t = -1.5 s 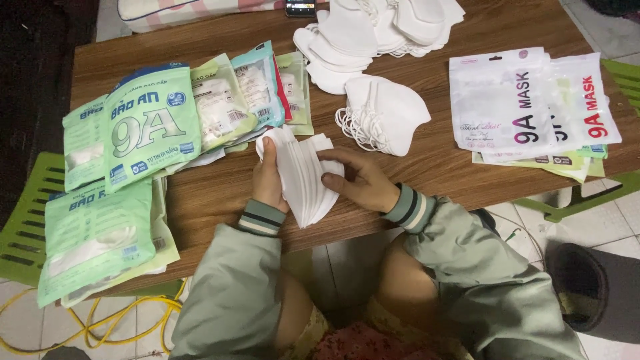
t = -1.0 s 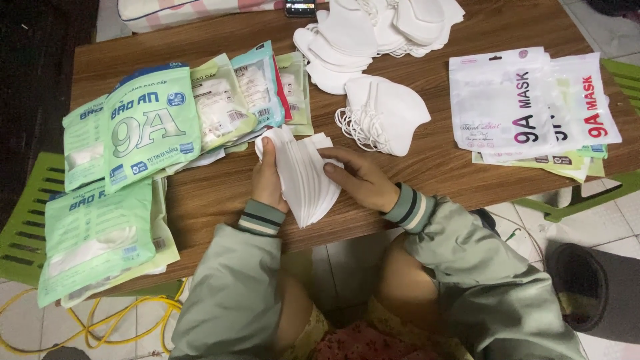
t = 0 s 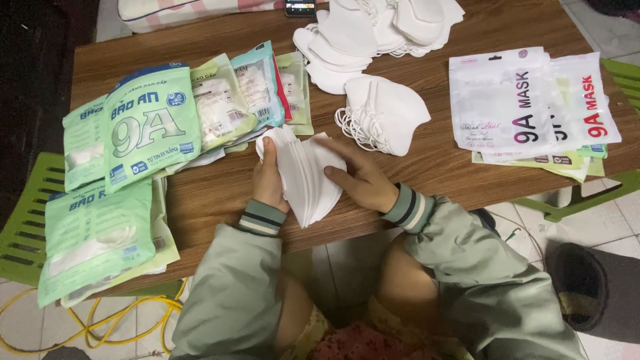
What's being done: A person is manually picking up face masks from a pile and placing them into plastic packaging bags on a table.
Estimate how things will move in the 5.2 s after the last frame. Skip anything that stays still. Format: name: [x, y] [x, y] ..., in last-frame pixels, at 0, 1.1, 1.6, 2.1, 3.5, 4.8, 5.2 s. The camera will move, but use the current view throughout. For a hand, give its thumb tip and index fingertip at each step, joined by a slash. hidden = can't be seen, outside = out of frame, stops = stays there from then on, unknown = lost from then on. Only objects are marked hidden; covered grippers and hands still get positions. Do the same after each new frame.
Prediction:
stack of white folded masks: [304, 175] [305, 175] [305, 175] [317, 147] [249, 128] [255, 137] [284, 139]
white bag with purple 9A MASK print: [502, 102] [502, 102] [502, 102] [502, 102] [506, 102] [318, 190] [322, 217]
left hand: [267, 137]/[286, 148] [268, 137]/[288, 149] [268, 136]/[287, 148] [291, 130]/[288, 139] [265, 141]/[259, 141] [262, 153]/[255, 154] [296, 148]/[280, 155]
right hand: [327, 168]/[317, 139] [324, 175]/[316, 154] [323, 174]/[315, 146] [352, 143]/[353, 103] [460, 150]/[464, 127] [348, 152]/[332, 148] [322, 161]/[311, 141]

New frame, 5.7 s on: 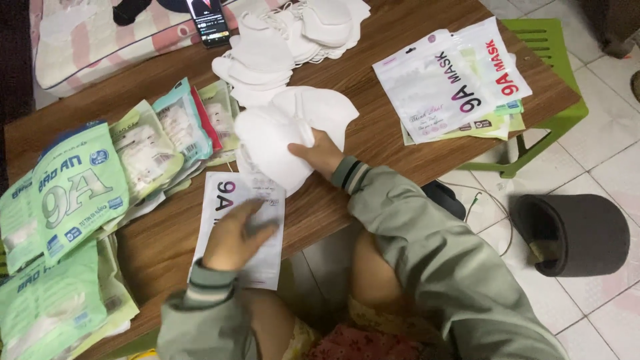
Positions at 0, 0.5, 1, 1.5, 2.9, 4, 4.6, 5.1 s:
stack of white folded masks: [275, 143] [293, 140] [294, 137] [294, 155] [273, 213] [273, 218] [264, 213] [247, 215]
white bag with purple 9A MASK print: [240, 229] [232, 230] [210, 230] [199, 233] [189, 232] [186, 234] [199, 230] [205, 228]
left hand: [275, 226]/[263, 203] [254, 264]/[260, 241] [251, 217]/[247, 204] [251, 217]/[244, 198] [242, 204]/[241, 191] [238, 208]/[231, 191] [251, 207]/[239, 183] [251, 206]/[235, 180]
right hand: [283, 142]/[284, 131] [305, 137]/[304, 133] [307, 135]/[312, 120] [309, 149]/[303, 140] [282, 200]/[267, 190] [264, 204]/[250, 190] [266, 211]/[264, 205] [270, 207]/[274, 203]

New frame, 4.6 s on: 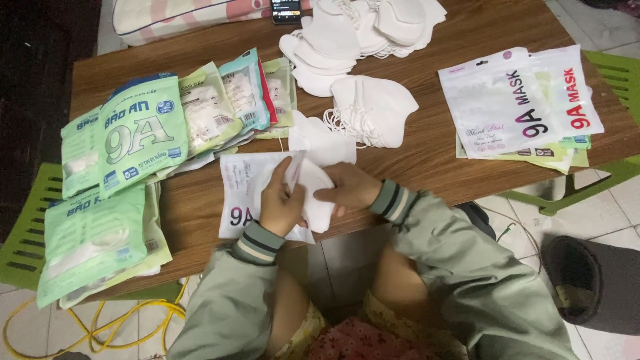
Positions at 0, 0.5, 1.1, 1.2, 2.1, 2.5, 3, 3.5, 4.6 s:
stack of white folded masks: [308, 195] [291, 194] hidden hidden hidden hidden hidden hidden hidden
white bag with purple 9A MASK print: [263, 196] [268, 195] [278, 194] [276, 192] [301, 158] [308, 150] [295, 167] [301, 180] [204, 219]
left hand: [296, 187]/[288, 161] [296, 186]/[285, 158] [304, 189]/[291, 157] [294, 184]/[278, 153] [327, 232]/[296, 165] [297, 210]/[291, 175] [268, 191]/[266, 175] [297, 231]/[283, 224] [314, 248]/[314, 237]
right hand: [312, 194]/[308, 188] [315, 191]/[318, 188] [312, 195]/[302, 186] [311, 171]/[305, 165] [326, 163]/[315, 146] [322, 170]/[311, 151] [321, 171]/[314, 155] [320, 170]/[311, 170] [251, 197]/[264, 189]

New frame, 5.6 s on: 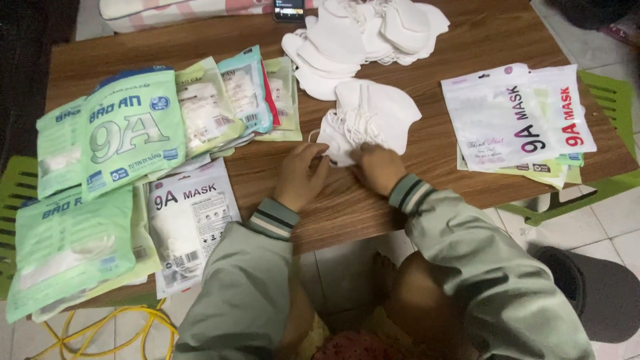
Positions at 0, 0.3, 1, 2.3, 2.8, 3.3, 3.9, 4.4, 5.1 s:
white folded mask: [343, 139] [338, 146] [326, 165] [309, 161] [315, 189] [312, 194] [313, 200] [314, 194] [322, 190]
white folded mask: hidden hidden [346, 186] [355, 187] [339, 183] [338, 185] [336, 184] [327, 184] [328, 186]
left hand: [326, 158]/[328, 148] [315, 159]/[315, 148] [315, 155]/[321, 147] [279, 142]/[285, 136] [313, 155]/[323, 153] [315, 159]/[324, 159] [308, 154]/[316, 156] [301, 153]/[309, 153] [302, 155]/[312, 152]
right hand: [354, 170]/[354, 159] [347, 172]/[347, 153] [327, 171]/[323, 160] [365, 172]/[365, 161] [335, 175]/[331, 164] [330, 170]/[329, 160] [341, 147]/[326, 132] [336, 171]/[322, 161] [334, 168]/[337, 172]

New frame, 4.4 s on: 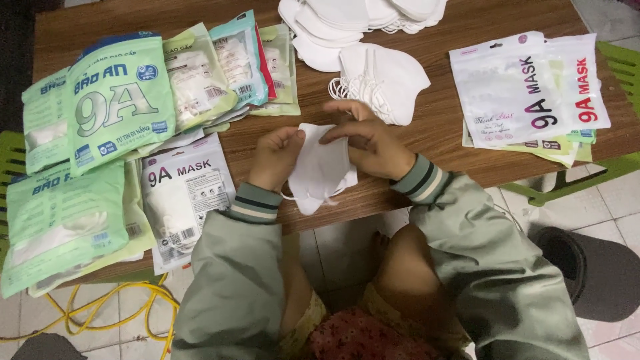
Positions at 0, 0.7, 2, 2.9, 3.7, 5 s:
white folded mask: [312, 172] [321, 167] [311, 153] [308, 147] [307, 147] [300, 148]
white folded mask: [327, 163] [328, 165] [314, 153] [310, 147] [309, 147] [303, 148]
white folded mask: hidden [395, 76] [395, 76] [395, 76] [386, 97] [346, 138]
left hand: [301, 131]/[309, 131] [302, 132]/[312, 129] [296, 135]/[307, 123] [295, 129]/[301, 121] [296, 128]/[301, 119] [295, 116]/[300, 118]
right hand: [337, 150]/[322, 138] [335, 147]/[338, 151] [365, 104]/[363, 96] [372, 122]/[374, 119] [381, 109]/[413, 72] [355, 102]/[355, 98]

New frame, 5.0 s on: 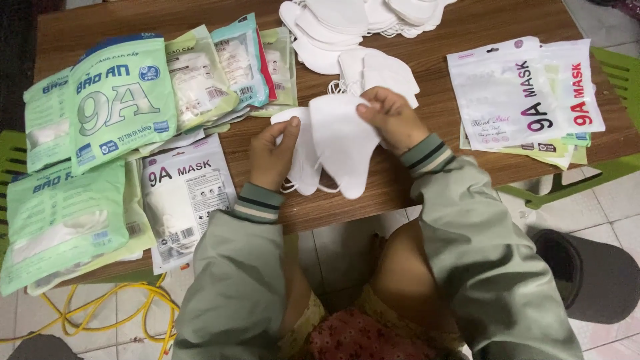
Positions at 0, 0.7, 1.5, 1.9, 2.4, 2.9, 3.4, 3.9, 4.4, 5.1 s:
white folded mask: [344, 140] [318, 152] [319, 151] [318, 151] [314, 150] [299, 153] hidden hidden hidden hidden
white folded mask: hidden [387, 84] [387, 93] [383, 106] [375, 117] [337, 140] [321, 147] [318, 149] [315, 150] [320, 155]
left hand: [294, 118]/[299, 121] [293, 125]/[301, 127] [295, 124]/[302, 127] [296, 125]/[302, 128] [289, 123]/[298, 127] [284, 124]/[294, 126] [292, 119]/[305, 125] [294, 122]/[305, 126] [290, 121]/[302, 125] [301, 133]/[310, 123]
right hand: [354, 105]/[354, 101] [372, 95]/[379, 83] [376, 92]/[393, 97] [374, 104]/[409, 71] [389, 83]/[392, 79] [353, 102]/[353, 99] [335, 113]/[335, 112] [329, 115]/[329, 113] [327, 116]/[327, 113] [385, 87]/[390, 76]

